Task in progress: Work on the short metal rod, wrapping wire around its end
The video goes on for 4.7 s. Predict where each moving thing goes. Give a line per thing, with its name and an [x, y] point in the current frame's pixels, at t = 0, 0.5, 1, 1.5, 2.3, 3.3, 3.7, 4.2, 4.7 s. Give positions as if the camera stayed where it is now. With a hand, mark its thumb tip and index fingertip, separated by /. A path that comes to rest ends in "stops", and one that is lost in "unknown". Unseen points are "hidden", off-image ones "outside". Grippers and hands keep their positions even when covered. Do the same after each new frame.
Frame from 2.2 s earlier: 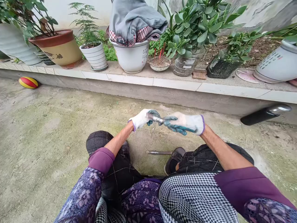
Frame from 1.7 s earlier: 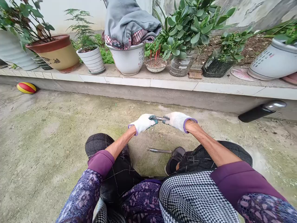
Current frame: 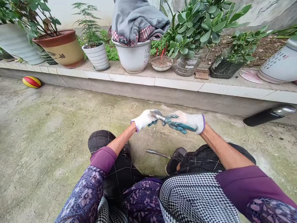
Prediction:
short metal rod with wire-wrapped end: [166, 121] [170, 120] [170, 116] [168, 111] [171, 114] [155, 117] [152, 108] [152, 101] [157, 112]
second short metal rod wound with wire: [158, 153] [159, 154] [158, 153] [157, 152] [158, 153] [154, 154] [153, 151] [152, 136] [154, 140]
left hand: [159, 119]/[161, 120] [161, 121]/[160, 124] [160, 117]/[160, 120] [162, 117]/[163, 117] [161, 118]/[161, 119] [161, 106]/[158, 107] [162, 97]/[160, 99] [161, 101]/[160, 104] [165, 119]/[164, 118]
right hand: [165, 123]/[163, 125] [166, 123]/[170, 125] [166, 118]/[170, 120] [166, 113]/[169, 116] [167, 116]/[171, 118] [156, 114]/[159, 115] [156, 104]/[160, 106] [166, 103]/[163, 106] [168, 107]/[167, 110]

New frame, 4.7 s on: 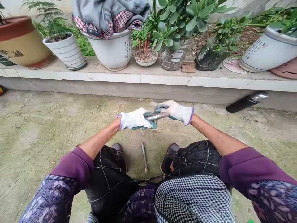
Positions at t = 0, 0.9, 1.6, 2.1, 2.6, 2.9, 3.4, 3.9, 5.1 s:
short metal rod with wire-wrapped end: [146, 119] [136, 108] [140, 117] [128, 105] [140, 119] [132, 107] [134, 116] [134, 110] [141, 112]
second short metal rod wound with wire: [144, 157] [143, 155] [136, 152] [136, 151] [134, 150] [133, 150] [132, 146] [131, 146] [128, 149]
left hand: [155, 127]/[153, 125] [149, 112]/[149, 111] [148, 118]/[147, 118] [137, 106]/[138, 105] [149, 121]/[148, 122] [143, 110]/[145, 107] [139, 116]/[140, 116] [147, 113]/[146, 114] [152, 116]/[149, 116]
right hand: [157, 112]/[156, 114] [154, 108]/[152, 111] [157, 107]/[154, 110] [147, 120]/[147, 122] [157, 109]/[154, 111] [149, 112]/[148, 116] [154, 113]/[153, 113] [150, 111]/[149, 114] [143, 111]/[151, 109]

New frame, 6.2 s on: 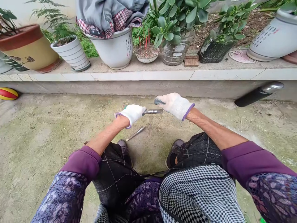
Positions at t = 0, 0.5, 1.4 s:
short metal rod with wire-wrapped end: [139, 112] [134, 102] [131, 98]
left hand: [141, 113]/[141, 113] [142, 105]/[140, 107] [140, 101]/[139, 101]
right hand: [158, 104]/[158, 105] [152, 110]/[150, 113] [151, 110]/[149, 113]

